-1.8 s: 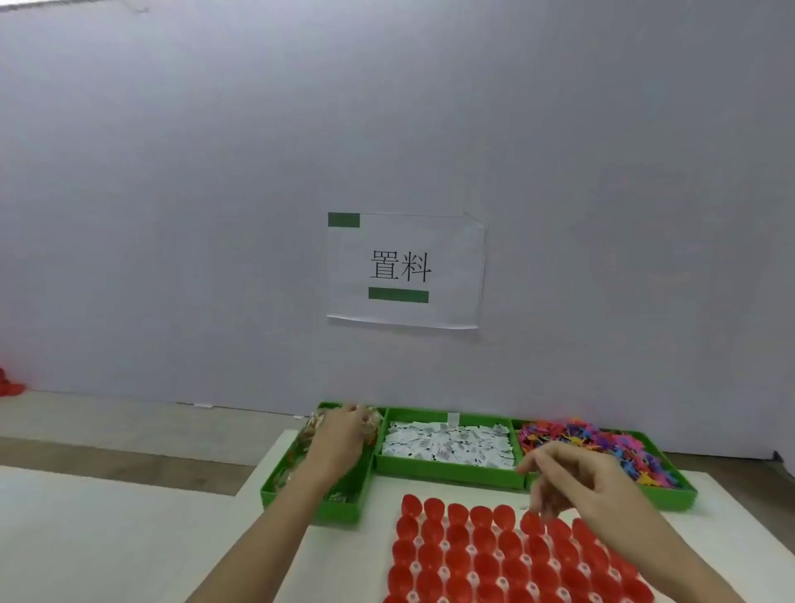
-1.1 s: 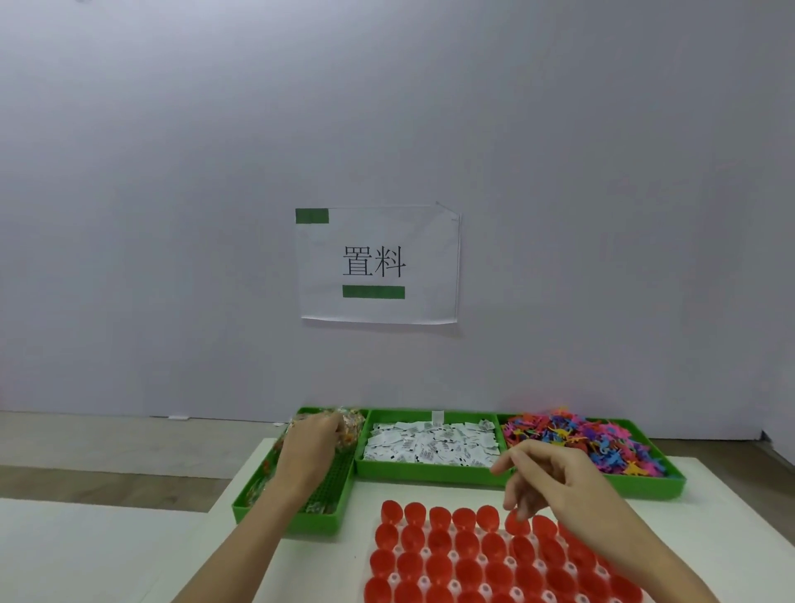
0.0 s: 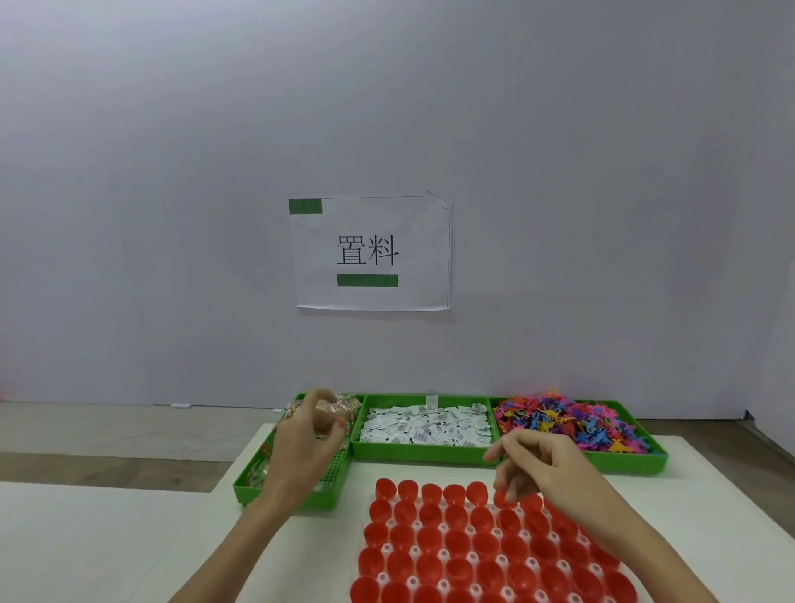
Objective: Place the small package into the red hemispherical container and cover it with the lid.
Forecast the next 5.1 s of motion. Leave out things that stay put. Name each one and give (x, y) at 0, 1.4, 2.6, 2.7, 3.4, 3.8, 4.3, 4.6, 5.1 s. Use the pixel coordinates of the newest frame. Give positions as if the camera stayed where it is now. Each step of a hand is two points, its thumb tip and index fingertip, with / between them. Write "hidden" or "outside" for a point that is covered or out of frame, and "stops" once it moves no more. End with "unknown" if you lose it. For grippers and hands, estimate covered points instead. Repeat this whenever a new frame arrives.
small clear candy packet: (339, 421) hidden (435, 509) (439, 509) (447, 515) (418, 512) (411, 501) (413, 500) (403, 494)
small white paper packet: hidden hidden (459, 491) (456, 493) (446, 506) (412, 504) (405, 494) (407, 493) (398, 491)
left hand: (343, 426)/(339, 410) (379, 503)/(383, 490) (439, 527)/(432, 506) (442, 528)/(438, 511) (446, 527)/(443, 511) (418, 516)/(411, 510) (411, 515)/(406, 505) (414, 514)/(407, 506) (406, 510)/(401, 498)
right hand: (504, 442)/(488, 461) (427, 425)/(427, 427) (465, 493)/(457, 475) (461, 497)/(456, 482) (474, 503)/(455, 493) (618, 470)/(606, 473) (593, 486)/(617, 523) (562, 425)/(570, 442) (516, 429)/(510, 424)

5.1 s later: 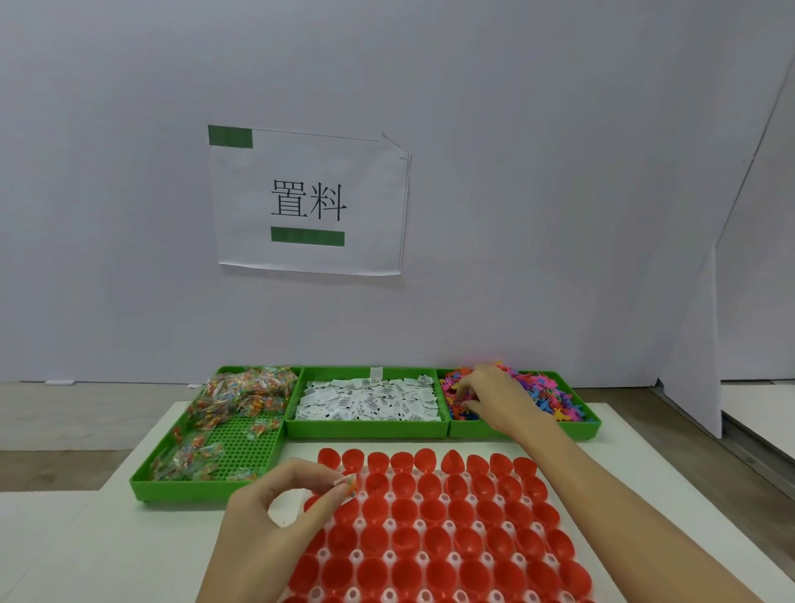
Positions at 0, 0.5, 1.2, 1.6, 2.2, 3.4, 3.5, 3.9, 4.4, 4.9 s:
small clear candy packet: (350, 482) (357, 487) (364, 506) (340, 477) (324, 470) hidden hidden hidden (320, 484) (323, 483)
small white paper packet: (344, 479) (350, 481) (360, 498) (337, 471) (326, 465) hidden hidden hidden hidden hidden
small pink plastic toy: hidden hidden (365, 479) (337, 465) (325, 461) hidden hidden hidden hidden hidden
left hand: (353, 500)/(347, 487) (353, 499)/(350, 489) (359, 507)/(358, 492) (338, 481)/(332, 465) (320, 474)/(324, 459) (315, 494)/(327, 482) (315, 489)/(329, 481) (317, 482)/(323, 476) (318, 483)/(320, 473) (284, 468)/(293, 453)
right hand: (464, 401)/(458, 396) (464, 369)/(467, 370) (364, 493)/(366, 479) (349, 465)/(333, 464) (324, 473)/(324, 464) (326, 465)/(322, 464) (327, 465)/(323, 465) (323, 470)/(322, 468) (360, 447)/(358, 456) (540, 438)/(514, 456)

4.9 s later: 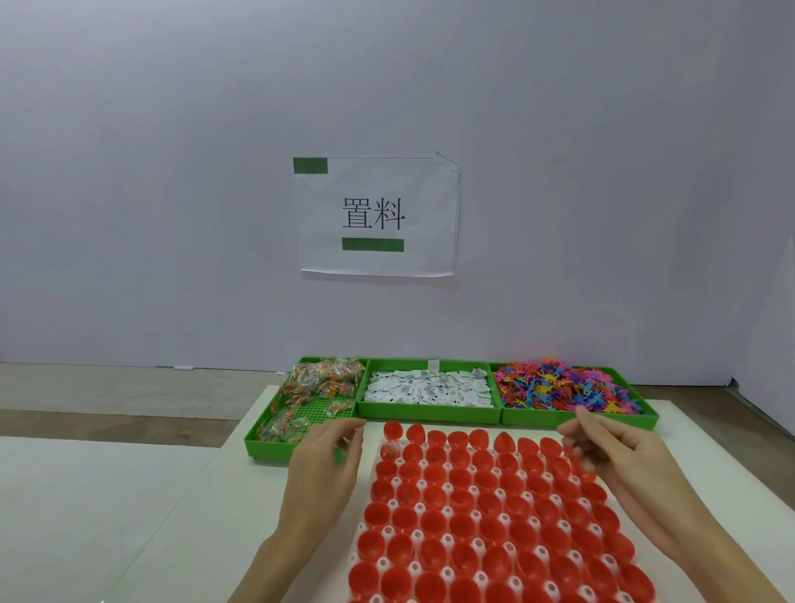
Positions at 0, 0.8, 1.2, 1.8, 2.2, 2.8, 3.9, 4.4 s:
small clear candy packet: hidden hidden (365, 430) (385, 443) (386, 444) (391, 439) (460, 487) (463, 491)
small white paper packet: hidden hidden hidden hidden hidden (473, 373) (463, 475) (464, 484)
left hand: (359, 435)/(367, 424) (330, 398)/(334, 402) (363, 423)/(366, 410) (379, 438)/(377, 435) (379, 437)/(376, 433) (384, 436)/(382, 430) (454, 486)/(447, 471) (455, 493)/(451, 478)
right hand: (583, 417)/(559, 434) (562, 428)/(545, 455) (555, 433)/(539, 462) (476, 385)/(474, 388) (472, 403)/(477, 401) (473, 375)/(475, 378) (469, 485)/(460, 477) (467, 495)/(460, 484)

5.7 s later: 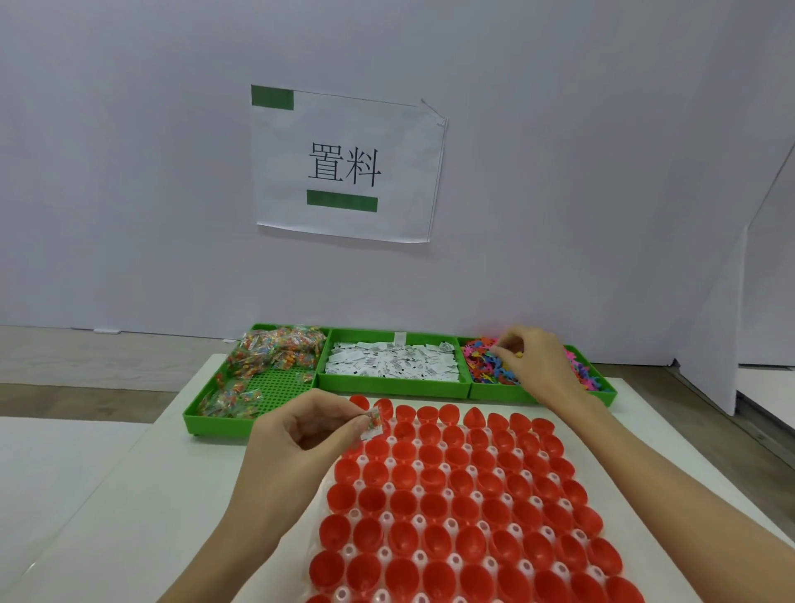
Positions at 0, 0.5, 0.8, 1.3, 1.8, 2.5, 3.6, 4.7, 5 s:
small clear candy packet: (375, 419) (393, 439) (390, 432) (387, 403) (381, 421) (379, 427) stops
small white paper packet: (371, 431) (392, 451) (389, 441) (385, 412) (379, 429) hidden hidden (374, 421) hidden
small blue plastic toy: hidden (393, 421) (389, 423) (389, 395) (384, 415) hidden hidden hidden hidden
left hand: (367, 425)/(363, 417) (388, 442)/(385, 432) (385, 434)/(379, 425) (377, 404)/(383, 394) (380, 419)/(382, 415) (377, 429)/(379, 428) (375, 422)/(378, 423) (357, 408)/(370, 400) (376, 418)/(378, 411)
right hand: (493, 349)/(498, 350) (393, 415)/(392, 412) (398, 414)/(387, 415) (392, 401)/(391, 397) (385, 417)/(381, 413) (391, 421)/(381, 419) (388, 416)/(383, 414) (385, 424)/(387, 420) (389, 418)/(389, 418)

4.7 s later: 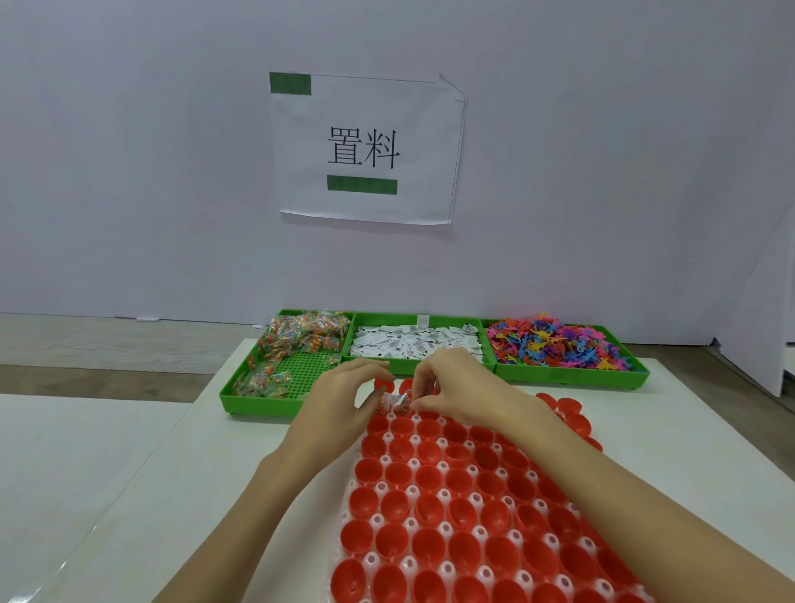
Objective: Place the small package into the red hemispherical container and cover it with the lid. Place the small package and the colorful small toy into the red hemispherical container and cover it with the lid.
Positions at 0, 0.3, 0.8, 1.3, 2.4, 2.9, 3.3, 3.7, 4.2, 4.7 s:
left hand: (381, 388)/(394, 380) (401, 398)/(402, 391) (403, 403)/(399, 401) (404, 398)/(409, 392) (405, 406)/(397, 402) (383, 384)/(388, 380) (290, 364)/(288, 348) (314, 365)/(312, 355) (323, 361)/(330, 353) (319, 335)/(324, 334)
right hand: (409, 403)/(411, 399) (413, 397)/(413, 398) (405, 371)/(406, 378) (410, 363)/(404, 366) (408, 383)/(397, 397) (411, 379)/(395, 375) (522, 378)/(504, 379) (586, 400)/(566, 398) (573, 414)/(554, 417) (578, 411)/(559, 415)

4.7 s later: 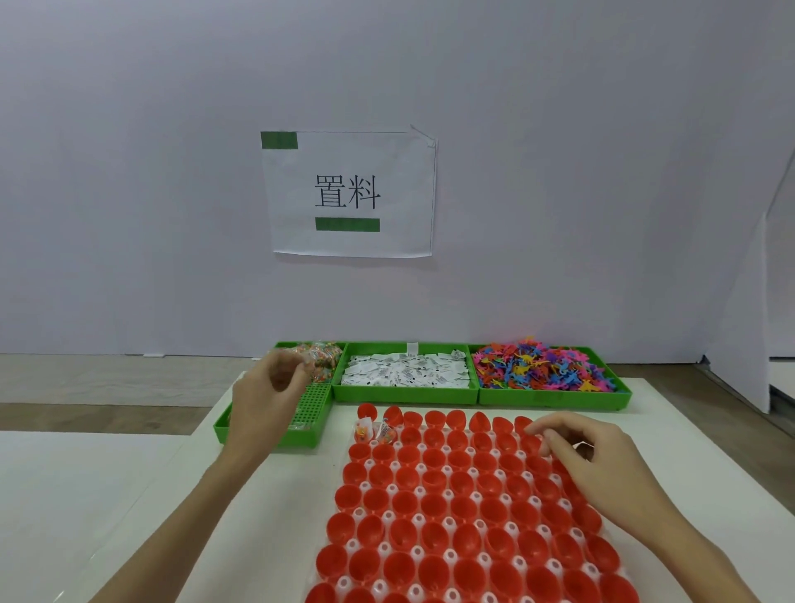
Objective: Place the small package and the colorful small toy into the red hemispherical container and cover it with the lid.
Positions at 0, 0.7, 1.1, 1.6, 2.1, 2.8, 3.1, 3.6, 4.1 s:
small clear candy packet: (304, 362) (318, 428) (319, 429) (319, 430) (357, 430) (432, 479) (429, 484) (402, 470) (357, 440)
small white paper packet: hidden hidden hidden (433, 373) (439, 422) (440, 481) (429, 475) (393, 461) (352, 436)
left hand: (304, 367)/(308, 366) (327, 435)/(326, 422) (324, 432)/(319, 421) (325, 431)/(317, 421) (350, 436)/(341, 418) (427, 486)/(424, 459) (423, 490)/(422, 455) (394, 483)/(389, 459) (351, 458)/(356, 432)
right hand: (547, 434)/(527, 438) (442, 370)/(449, 379) (436, 379)/(443, 383) (431, 367)/(435, 371) (446, 418)/(438, 420) (448, 473)/(427, 466) (436, 483)/(420, 464) (453, 422)/(438, 426) (483, 379)/(480, 374)

